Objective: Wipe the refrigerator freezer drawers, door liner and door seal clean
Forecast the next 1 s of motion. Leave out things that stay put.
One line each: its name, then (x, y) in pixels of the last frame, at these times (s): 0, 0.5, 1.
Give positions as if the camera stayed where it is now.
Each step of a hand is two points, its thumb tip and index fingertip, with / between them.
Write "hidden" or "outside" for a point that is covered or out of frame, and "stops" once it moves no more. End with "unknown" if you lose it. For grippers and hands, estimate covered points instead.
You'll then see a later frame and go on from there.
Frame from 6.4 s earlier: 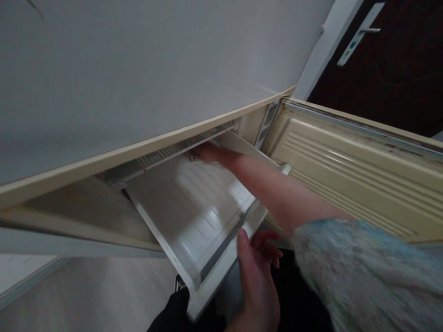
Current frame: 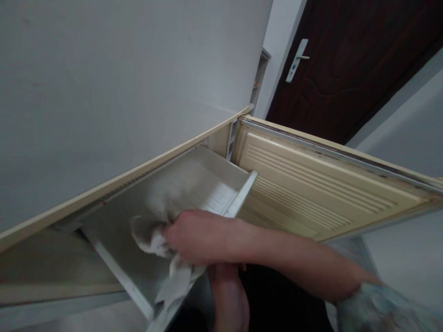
white cleaning cloth: (165, 254) (250, 236) (248, 245)
translucent plastic freezer drawer: (176, 217) (166, 212) (172, 196)
left hand: (229, 242)/(223, 249) (177, 196)/(186, 194) unknown
right hand: (178, 251)/(178, 255) (256, 234)/(248, 232) (257, 228)/(249, 231)

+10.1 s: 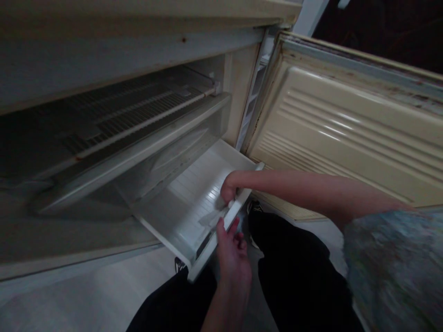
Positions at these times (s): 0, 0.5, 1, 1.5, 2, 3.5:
white cleaning cloth: hidden hidden (218, 170) (267, 166) (275, 166) (274, 168)
translucent plastic freezer drawer: (194, 205) (193, 210) (193, 217) (183, 185) (178, 177) (178, 177)
translucent plastic freezer drawer: hidden hidden hidden (212, 188) (197, 188) (206, 202)

